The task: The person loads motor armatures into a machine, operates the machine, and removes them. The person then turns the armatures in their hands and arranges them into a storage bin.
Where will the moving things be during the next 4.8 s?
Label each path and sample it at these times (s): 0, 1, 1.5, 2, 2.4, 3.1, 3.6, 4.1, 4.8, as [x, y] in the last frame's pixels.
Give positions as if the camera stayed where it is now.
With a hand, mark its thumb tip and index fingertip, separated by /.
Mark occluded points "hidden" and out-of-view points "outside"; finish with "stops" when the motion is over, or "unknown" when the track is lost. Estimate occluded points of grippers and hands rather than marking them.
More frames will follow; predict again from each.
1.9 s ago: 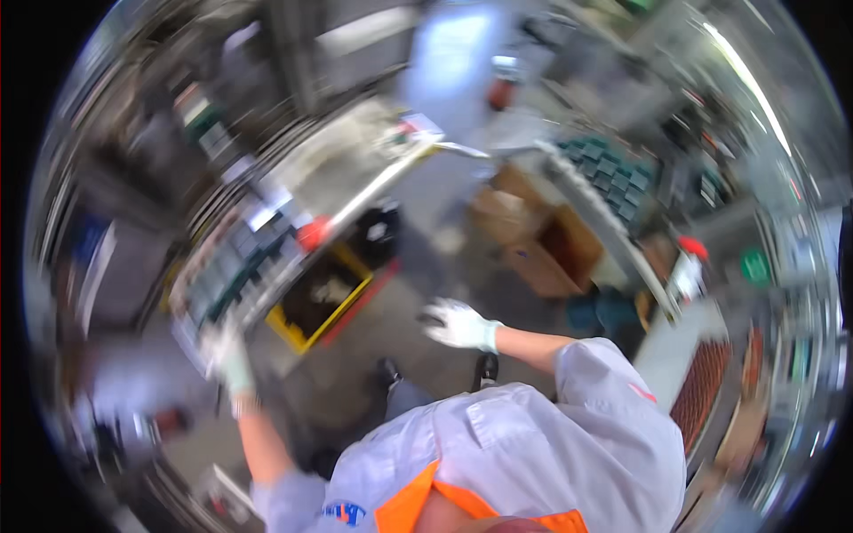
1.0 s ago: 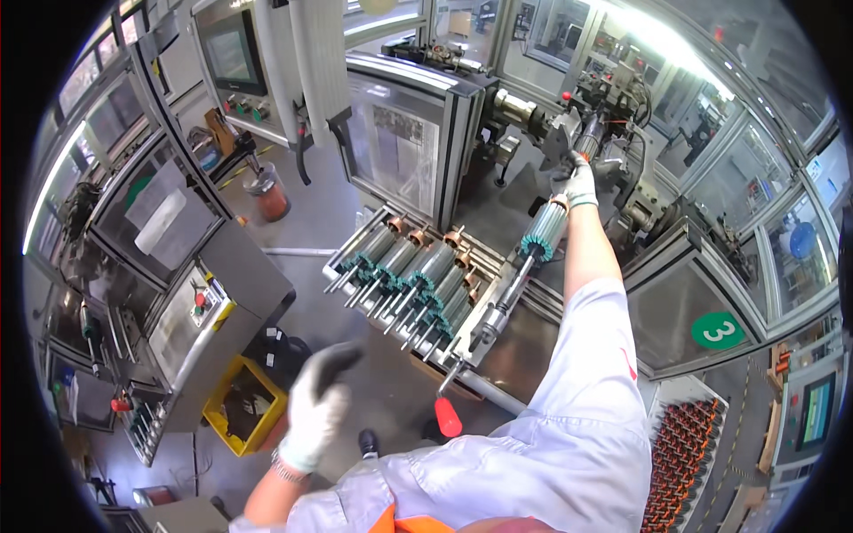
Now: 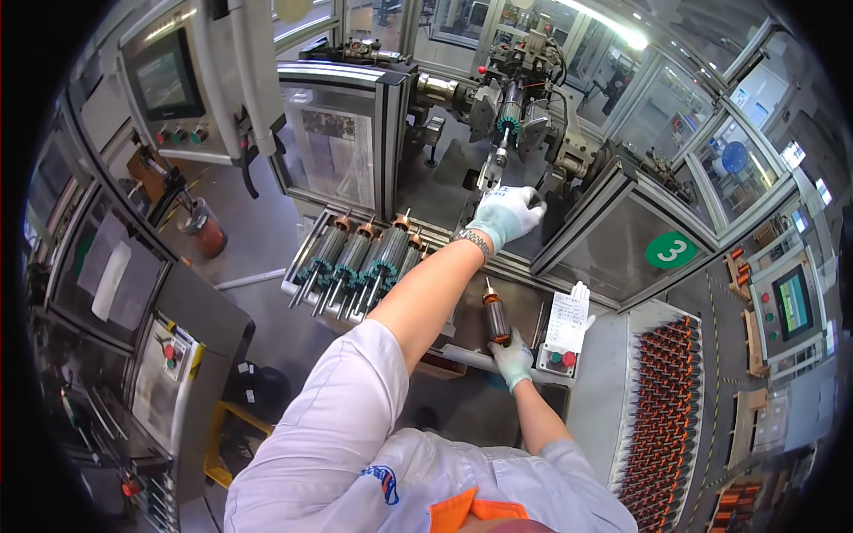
copper-wound armature: [496, 317] [501, 314] [505, 301] [501, 309] [502, 309] [499, 308] [502, 310] [498, 311] [494, 310]
unwound green armature: [389, 252] [389, 252] [389, 252] [389, 252] [392, 241] [389, 282] [395, 302] [466, 162] [491, 186]
loading slide with red handle: [489, 180] [494, 167] [478, 261] [466, 278] stops
left hand: [544, 207]/[534, 204] [542, 206]/[535, 198] [524, 359]/[514, 350] [433, 265]/[419, 245] [403, 252]/[372, 224] [393, 299]/[404, 279] [400, 333]/[413, 274] [455, 143]/[470, 144] [490, 164]/[499, 176]

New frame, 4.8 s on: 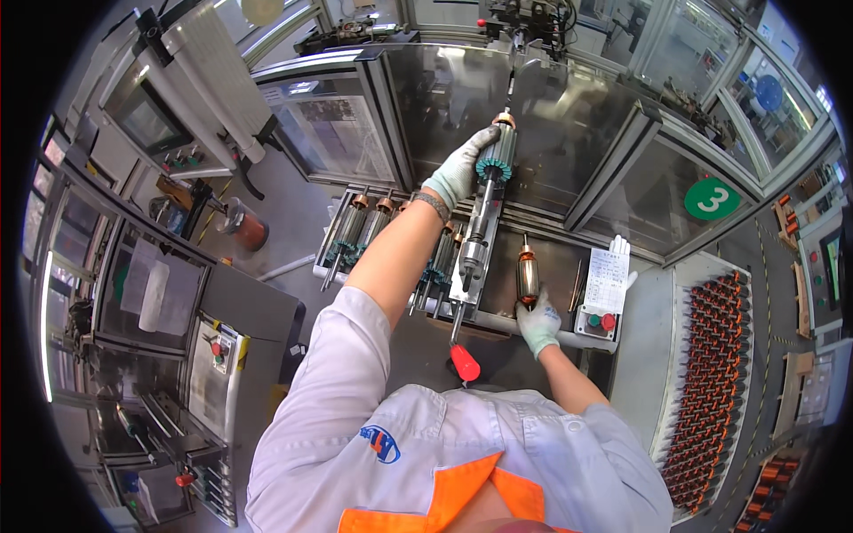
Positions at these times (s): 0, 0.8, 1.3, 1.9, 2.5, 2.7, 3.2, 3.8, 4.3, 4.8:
copper-wound armature: hidden hidden hidden [106, 367] [213, 385] [216, 382] [218, 383] [220, 382] [213, 378] [224, 378]
unwound green armature: [132, 424] [132, 424] [132, 424] [132, 424] [101, 404] [98, 398] stops
loading slide with red handle: [167, 462] [167, 462] [167, 462] [166, 453] [139, 411] [130, 402] [125, 402] [128, 399] [164, 440] [172, 449]
left hand: [493, 127]/[508, 138] [198, 529]/[189, 523] [164, 479]/[147, 467] [178, 456]/[174, 450] [135, 402]/[138, 400] [126, 391]/[130, 390] [118, 391]/[110, 392] [123, 389]/[116, 387] [166, 439]/[168, 433] [173, 461]/[169, 450]
right hand: [521, 304]/[544, 285] [349, 371]/[345, 351] [192, 387]/[183, 380] [113, 382]/[115, 383] [225, 387]/[217, 375] [230, 385]/[224, 371] [233, 389]/[224, 374] [234, 388]/[227, 373] [235, 383]/[229, 370] [239, 375]/[237, 362]

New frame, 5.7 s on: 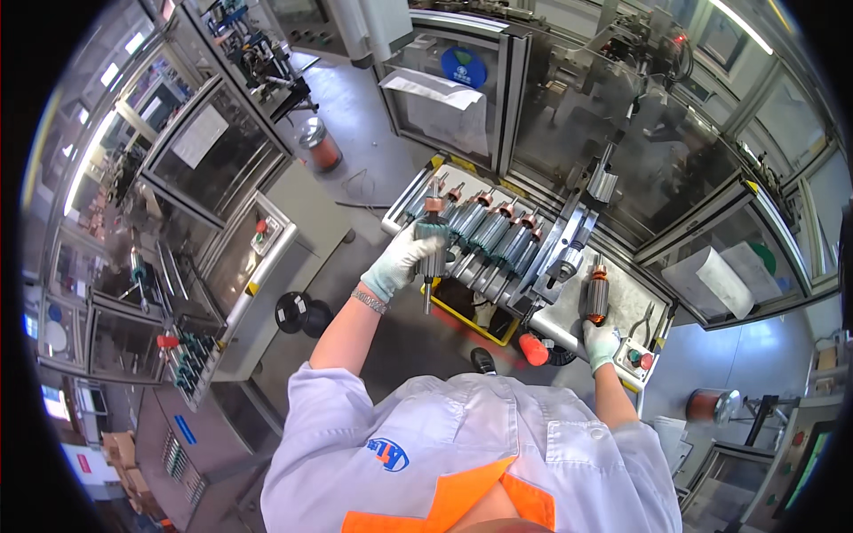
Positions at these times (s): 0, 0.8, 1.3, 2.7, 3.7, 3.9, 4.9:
unwound green armature: [432, 240] [499, 246] [606, 150] [609, 165] stops
left hand: [433, 239]/[442, 225] [494, 272]/[519, 223] [603, 127]/[611, 137] [219, 293]/[206, 282] [187, 320]/[193, 309] [185, 313]/[188, 305] [169, 313]/[171, 306]
right hand: [587, 325]/[603, 313] [587, 321]/[603, 309] [583, 323]/[601, 310] [585, 308]/[598, 292] [406, 280]/[411, 278] [271, 254]/[269, 247] [254, 278]/[259, 278]

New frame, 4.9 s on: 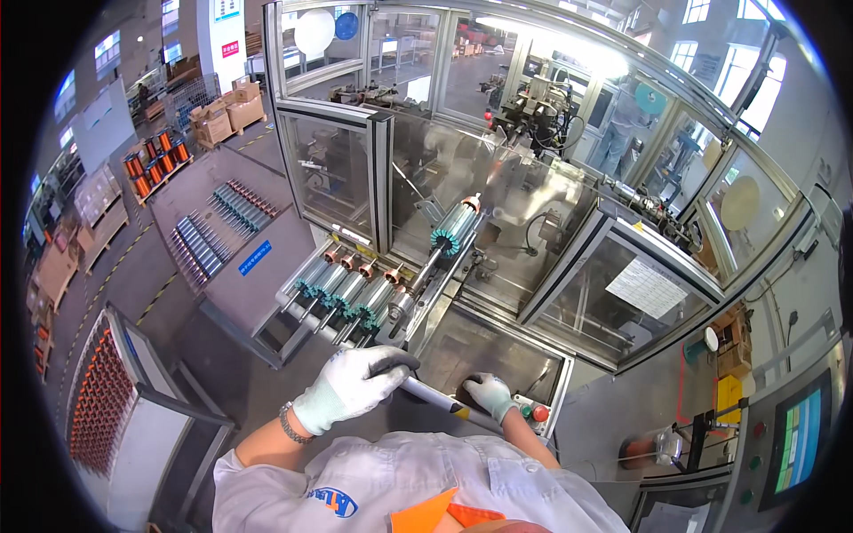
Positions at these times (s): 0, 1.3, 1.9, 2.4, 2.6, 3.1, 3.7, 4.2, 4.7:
left hand: [402, 372]/[412, 364] [370, 349]/[375, 347] [390, 361]/[402, 358] stops
right hand: [467, 383]/[467, 382] [464, 368]/[476, 353] [473, 368]/[484, 354] stops

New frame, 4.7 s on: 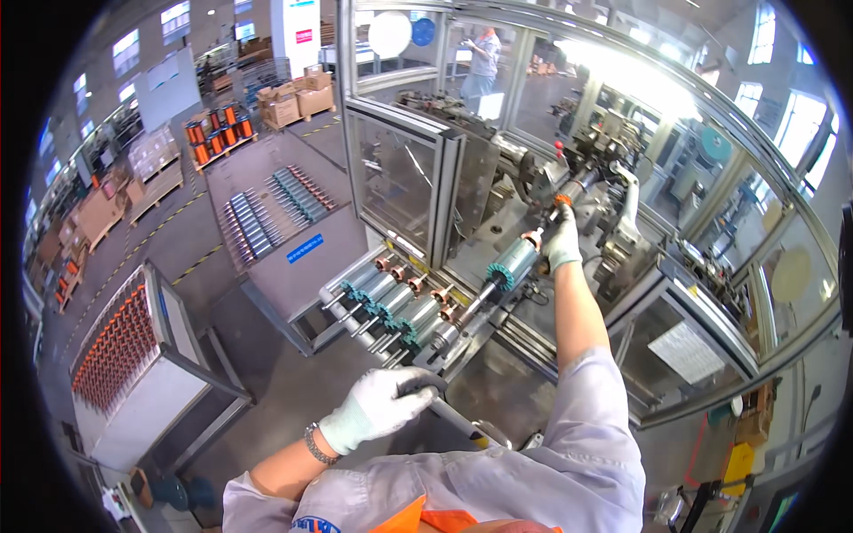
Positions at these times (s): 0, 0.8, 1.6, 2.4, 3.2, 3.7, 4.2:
copper-wound armature: [569, 193] [494, 390] [502, 387] [496, 398] [494, 389] stops
unwound green armature: [514, 261] [545, 207] [558, 184] [556, 194] [556, 194] hidden hidden
unwound green armature: [418, 316] [418, 316] [418, 316] [418, 316] [429, 309] [399, 333] [372, 323]
loading slide with red handle: [450, 341] [517, 273] [538, 242] [494, 304] [458, 346] stops
left hand: [431, 392]/[441, 386] [528, 308]/[526, 301] [557, 257]/[561, 242] [490, 378]/[494, 378] [440, 318]/[430, 291] [392, 317]/[418, 324] [370, 352]/[395, 315]
right hand: [560, 204]/[548, 206] [502, 420]/[522, 400] [496, 426]/[520, 413] [500, 421]/[524, 409] stops

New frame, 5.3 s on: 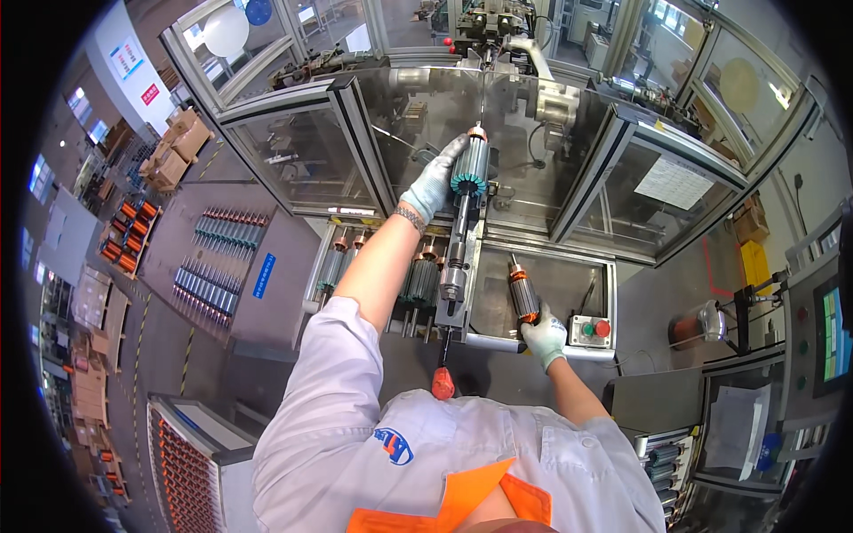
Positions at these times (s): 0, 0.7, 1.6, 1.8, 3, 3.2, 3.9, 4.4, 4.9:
copper-wound armature: [522, 294] [525, 295] hidden hidden [167, 532] [156, 522] [151, 532] outside outside
left hand: [459, 139]/[478, 141] [490, 172]/[480, 172] [303, 343]/[303, 324] [272, 429]/[282, 419] outside/[160, 523] [151, 528]/[150, 514] outside/[146, 520] outside unknown
right hand: [527, 324]/[539, 300] [529, 324]/[547, 303] [531, 346]/[531, 343] [508, 395]/[511, 398] outside/[165, 518] [160, 523]/[157, 508] [148, 524]/outside outside outside

